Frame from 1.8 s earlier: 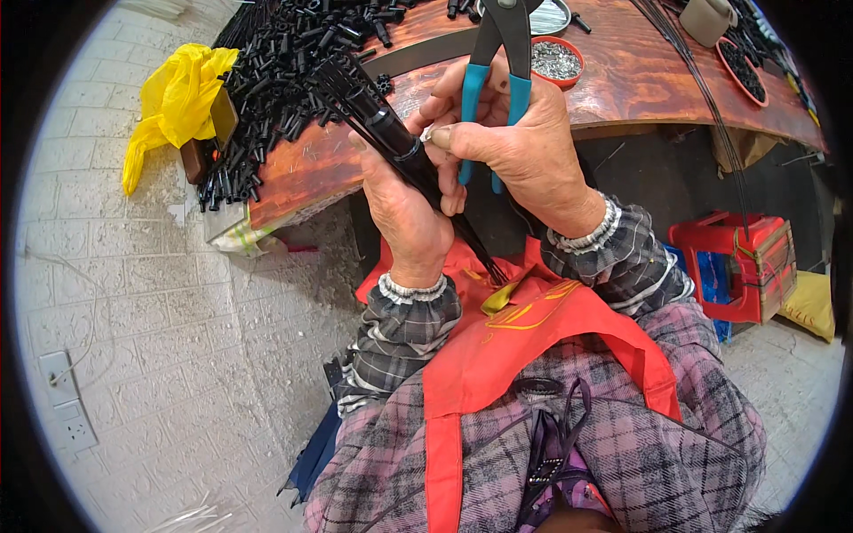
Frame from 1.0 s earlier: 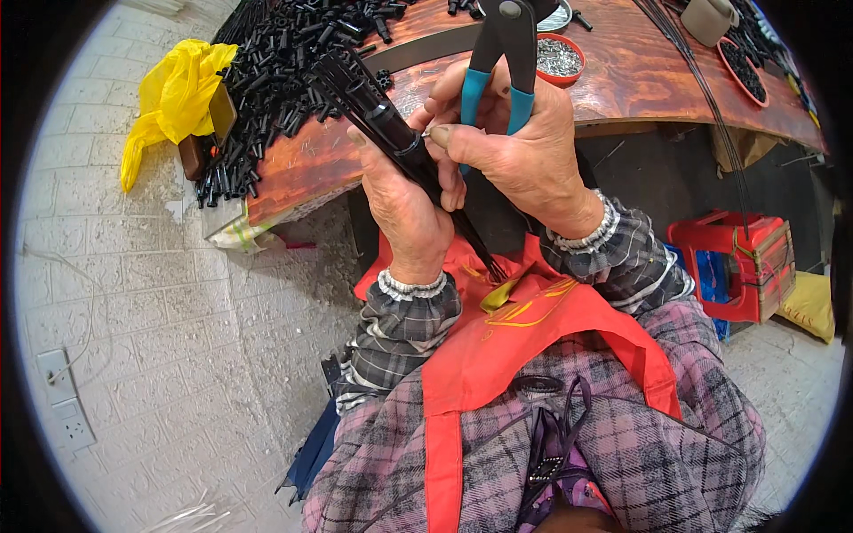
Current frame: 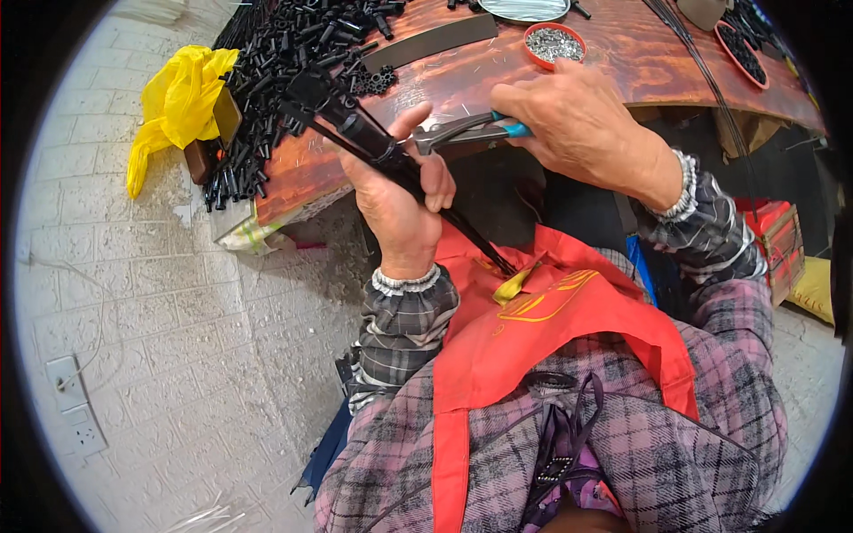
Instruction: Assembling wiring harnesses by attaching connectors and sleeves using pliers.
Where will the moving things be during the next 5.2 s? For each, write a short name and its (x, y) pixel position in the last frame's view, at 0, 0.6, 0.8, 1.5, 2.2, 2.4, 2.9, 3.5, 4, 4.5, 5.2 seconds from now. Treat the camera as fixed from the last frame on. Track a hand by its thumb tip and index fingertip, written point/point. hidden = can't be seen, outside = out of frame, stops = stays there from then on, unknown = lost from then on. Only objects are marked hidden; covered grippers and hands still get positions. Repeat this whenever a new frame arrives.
teal-handled pliers: (482, 128) (475, 125) (478, 126) (487, 126) (467, 113) (483, 73) (501, 73) stops
bundle of thin black rods: (407, 173) (426, 172) (428, 176) (437, 221) (468, 231) (491, 235) (484, 401) outside hidden (785, 338) (780, 273)
left hand: (332, 158)/(435, 117) (348, 151)/(464, 117) (346, 158)/(468, 121) (345, 205)/(477, 145) (352, 215)/(479, 132) (372, 221)/(493, 121) unknown
right hand: (522, 137)/(521, 114) (553, 125)/(506, 86) (557, 131)/(523, 93) (566, 182)/(585, 159) (560, 170)/(582, 155) (568, 132)/(586, 117) (734, 405)/(725, 377) outside/(689, 528) unknown

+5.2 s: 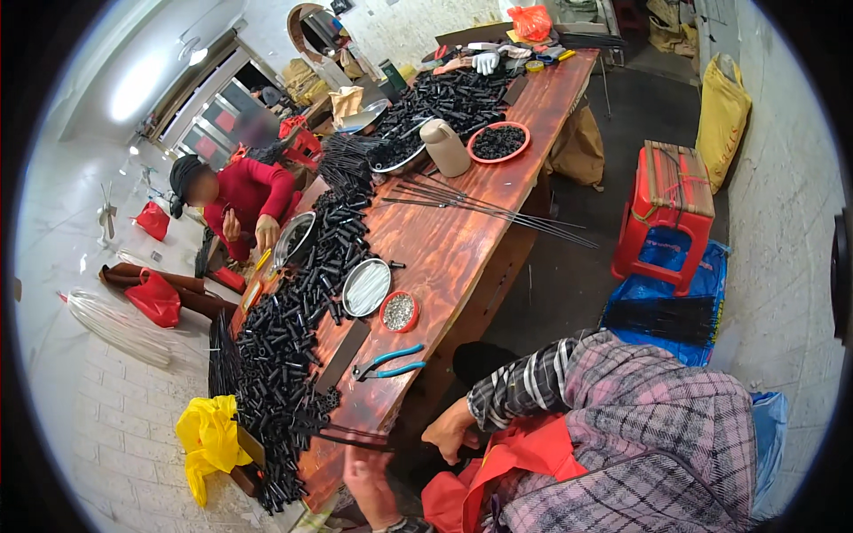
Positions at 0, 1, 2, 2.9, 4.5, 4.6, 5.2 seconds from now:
bundle of thin black rods: (407, 446) (313, 457) (308, 476) (313, 491) (309, 488) (308, 488) (307, 471)
left hand: (364, 463)/(364, 444) (267, 449)/(281, 420) (276, 466)/(291, 457) (277, 478)/(288, 472) (278, 479)/(280, 472) (277, 479)/(279, 473) (278, 463)/(278, 459)
right hand: (469, 475)/(447, 461) (290, 441)/(291, 435) (290, 455)/(282, 454) (293, 482)/(295, 477) (288, 479)/(294, 474) (287, 478)/(293, 474) (288, 459)/(296, 455)

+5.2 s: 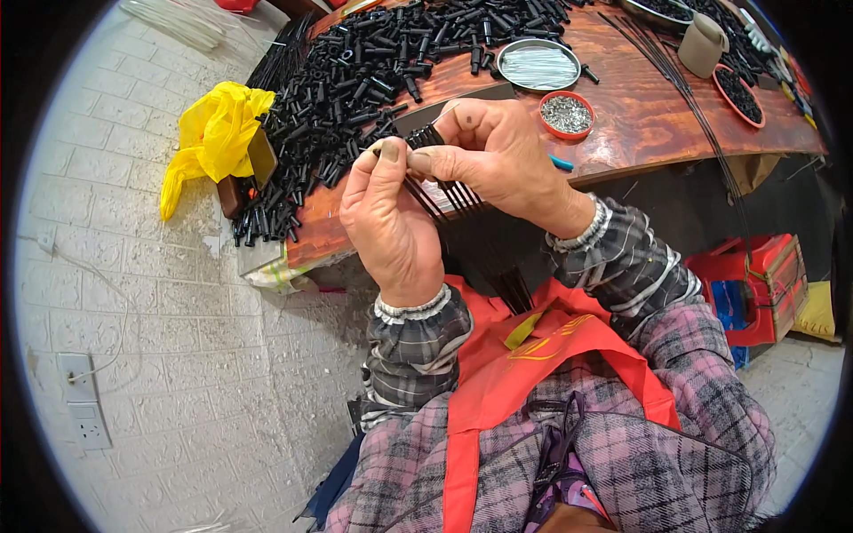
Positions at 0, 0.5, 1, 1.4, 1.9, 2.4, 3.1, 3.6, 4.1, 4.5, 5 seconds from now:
bundle of thin black rods: (472, 227) (432, 205) (463, 168) (463, 153) (483, 158) (569, 227) (596, 287) (582, 269) (592, 257) (599, 259) (607, 277)
black notched plastic hub: hidden hidden hidden (367, 153) (381, 163) (404, 74) (522, 138) (527, 143) (525, 133) (532, 144) (546, 180)
left hand: (396, 162)/(401, 153) (372, 166)/(367, 142) (367, 155)/(364, 147) (381, 161)/(373, 154) (398, 170)/(391, 167) (393, 88)/(408, 77) (510, 143)/(516, 120) (521, 156)/(528, 130) (512, 148)/(508, 117) (522, 166)/(526, 126) (537, 210)/(556, 162)
right hand: (430, 166)/(461, 168) (424, 143)/(416, 143) (473, 104)/(462, 104) (470, 94)/(459, 96) (490, 95)/(476, 99) (536, 160)/(523, 167) (562, 215)/(553, 215) (534, 189)/(559, 191) (567, 188)/(569, 202) (566, 193)/(581, 206) (572, 227)/(589, 230)

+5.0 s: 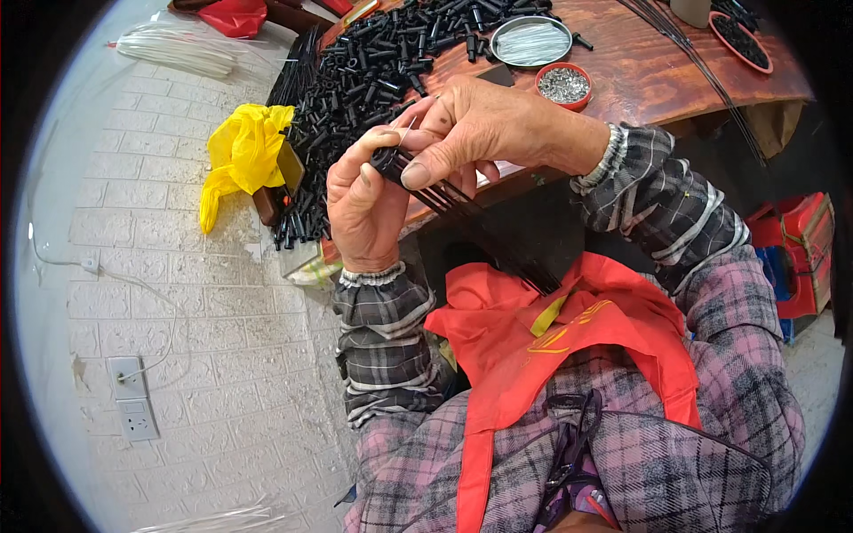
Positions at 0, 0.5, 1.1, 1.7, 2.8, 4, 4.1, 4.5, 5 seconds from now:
teal-handled pliers: (519, 134) (519, 134) (519, 134) (519, 134) (519, 134) (502, 138) (499, 136) (507, 175) (493, 217)
bundle of thin black rods: (473, 227) (474, 249) (447, 223) (445, 201) (463, 242) (429, 265) (421, 273) (395, 291) (424, 290)
black notched plastic hub: (386, 161) (378, 185) (379, 124) (393, 114) (392, 193) (393, 243) (387, 260) (366, 278) (390, 272)
left hand: (373, 185)/(403, 144) (365, 210)/(393, 153) (369, 176)/(371, 149) (399, 142)/(396, 117) (385, 224)/(435, 191) (393, 264)/(420, 249) (389, 277)/(416, 264) (349, 284)/(388, 270) (363, 275)/(415, 247)
right hand: (415, 190)/(454, 189) (412, 214)/(448, 216) (405, 162)/(435, 164) (419, 150)/(428, 162) (479, 256)/(481, 259) (491, 204)/(479, 166) (501, 202)/(484, 164) (475, 240)/(471, 229) (468, 250)/(435, 235)

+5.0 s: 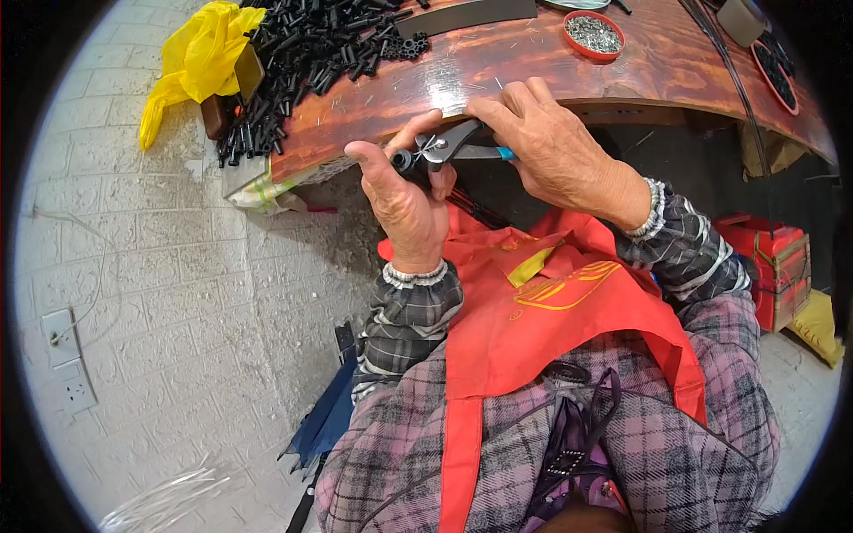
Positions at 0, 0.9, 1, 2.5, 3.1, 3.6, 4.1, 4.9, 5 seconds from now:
teal-handled pliers: (486, 141) (498, 160) (524, 191) (530, 181) (499, 151) (508, 143) (515, 144) (621, 36) (639, 8)
bundle of thin black rods: (460, 201) (465, 203) (478, 210) hidden (464, 189) (483, 193) (487, 189) (568, 152) (586, 144)
black notched plastic hub: (401, 161) (424, 190) (444, 195) (454, 178) (422, 161) (439, 158) (440, 154) (496, 114) (506, 100)
left hand: (352, 159)/(449, 129) (478, 209)/(464, 158) (493, 223)/(480, 167) (502, 203)/(490, 154) (371, 148)/(467, 140) (390, 144)/(481, 142) (390, 143)/(479, 138) (432, 101)/(530, 94) (451, 87)/(543, 92)
right hand: (526, 153)/(488, 116) (550, 173)/(526, 156) (556, 212)/(543, 218) (579, 226)/(571, 206) (553, 175)/(530, 148) (554, 157)/(533, 128) (553, 166)/(552, 135) (632, 87)/(651, 87) (661, 62)/(672, 56)

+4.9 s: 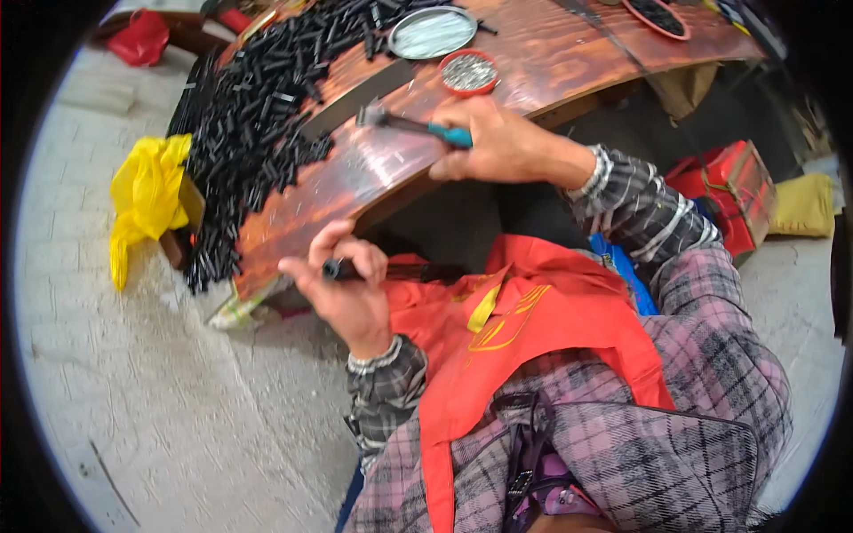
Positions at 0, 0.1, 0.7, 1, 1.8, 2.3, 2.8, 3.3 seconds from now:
teal-handled pliers: (426, 128) (446, 77) (455, 32) (453, 30) (484, 16) (470, 13) outside (496, 132)
bundle of thin black rods: (397, 270) (403, 264) (455, 175) (446, 180) hidden hidden (493, 185) (471, 251)
black notched plastic hub: (333, 269) (329, 264) (410, 154) (399, 156) hidden hidden (443, 149) (418, 223)
left hand: (288, 282)/(356, 237) (291, 274)/(356, 240) (410, 177)/(439, 165) (394, 176)/(427, 163) unknown
right hand: (446, 176)/(468, 162) (476, 125)/(488, 110) (498, 48)/(497, 45) (498, 48)/(494, 47) (521, 51)/(518, 43) (507, 46)/(502, 41) (523, 38)/(520, 31) (484, 206)/(480, 192)

